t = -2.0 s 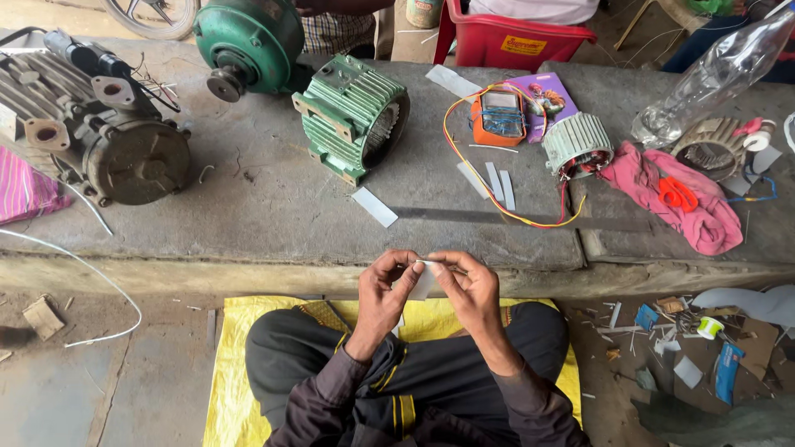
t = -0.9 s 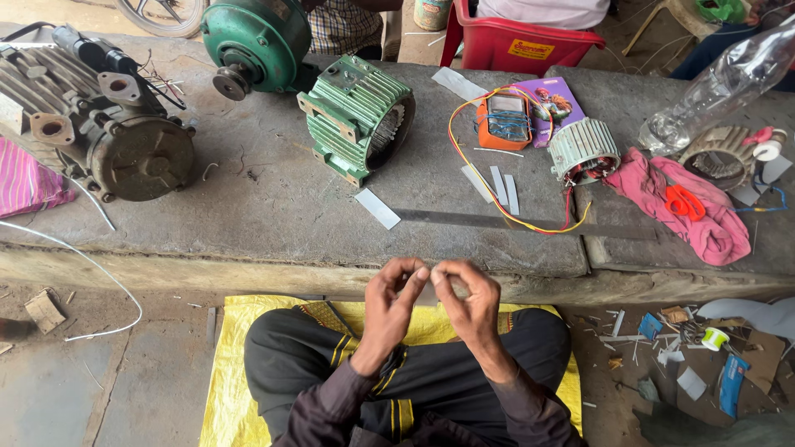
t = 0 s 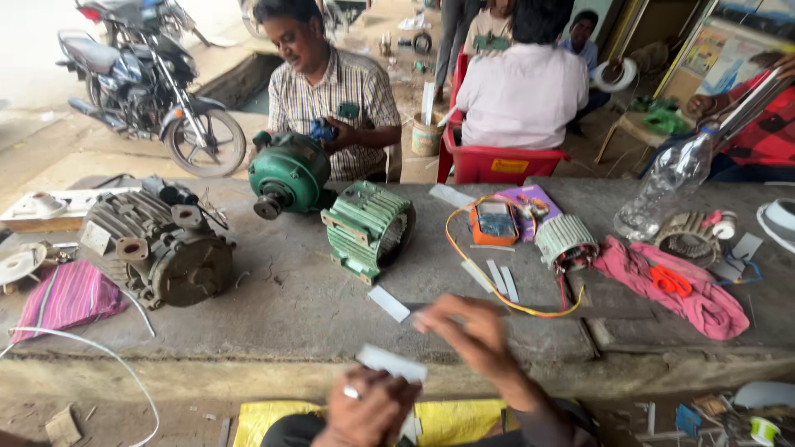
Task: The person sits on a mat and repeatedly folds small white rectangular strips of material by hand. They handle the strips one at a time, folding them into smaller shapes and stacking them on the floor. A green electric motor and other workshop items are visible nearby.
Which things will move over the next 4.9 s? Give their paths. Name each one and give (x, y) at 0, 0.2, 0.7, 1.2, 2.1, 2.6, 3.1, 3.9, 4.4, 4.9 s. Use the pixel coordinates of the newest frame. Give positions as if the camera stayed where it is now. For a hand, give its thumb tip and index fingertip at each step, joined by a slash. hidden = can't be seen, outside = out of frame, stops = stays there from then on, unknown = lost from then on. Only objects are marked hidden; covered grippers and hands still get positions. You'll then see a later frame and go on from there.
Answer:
white rectangular strip: (391, 364) (399, 403) (403, 424) (407, 443) stops
white rectangular strip: (389, 303) (389, 303) (384, 296) (450, 329) (463, 261) (526, 132) (516, 161) (376, 184) (375, 204) (455, 165)
left hand: (408, 389)/(408, 391) (419, 413)/(419, 403) (427, 432)/(423, 424) outside outside/(424, 441) outside/(420, 435) outside stops
right hand: (430, 318)/(419, 310) (393, 295)/(395, 289) (384, 299)/(395, 289) (455, 334)/(458, 332) (470, 267)/(471, 264) (545, 113)/(547, 113) (519, 155)/(511, 151) (404, 200)/(391, 173) (418, 215)/(390, 194) (501, 125)/(474, 101)

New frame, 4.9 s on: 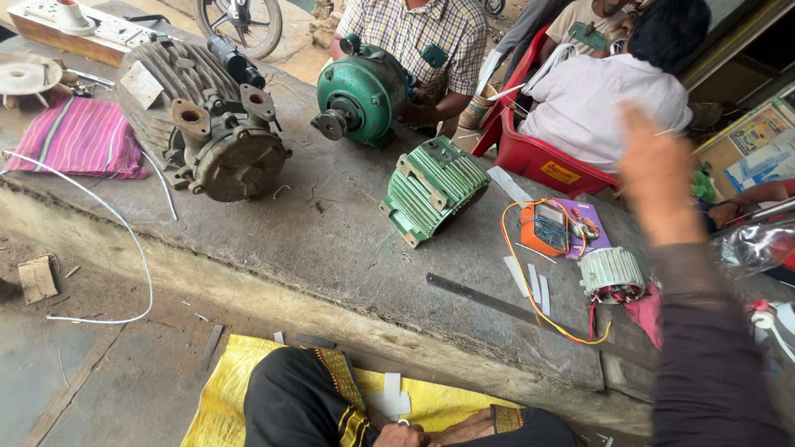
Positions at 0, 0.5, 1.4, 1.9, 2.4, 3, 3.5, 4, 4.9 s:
white rectangular strip: (570, 166) (694, 158) (698, 155) hidden hidden (490, 357) (455, 360) (418, 362) (424, 380)
left hand: (454, 441)/(437, 433) (446, 433)/(431, 427) (329, 220)/(355, 189) outside/(106, 55) unknown
right hand: (636, 141)/(623, 104) (701, 166)/(691, 157) (696, 170)/(679, 155) (707, 241)/(693, 232) unknown

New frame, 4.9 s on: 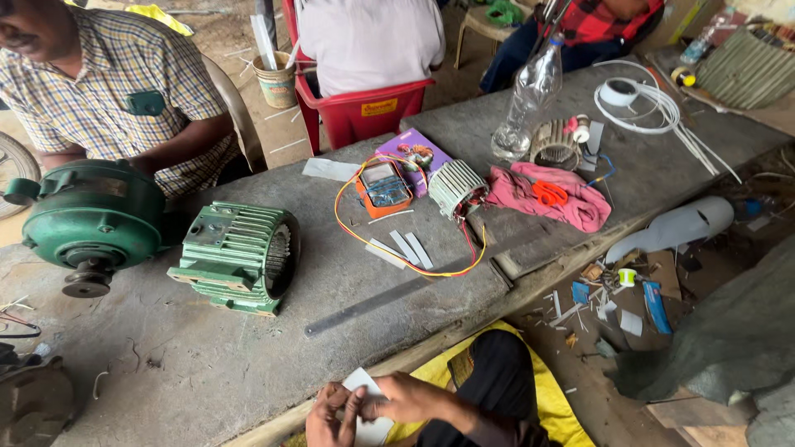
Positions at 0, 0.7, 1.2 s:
white rectangular strip: (368, 405) (341, 398) (335, 390)
left hand: (354, 391)/(353, 395) (331, 396)/(332, 392) (328, 394)/(331, 388)
right hand: (362, 408)/(364, 401) (371, 341)/(367, 290) (458, 279)/(381, 263)

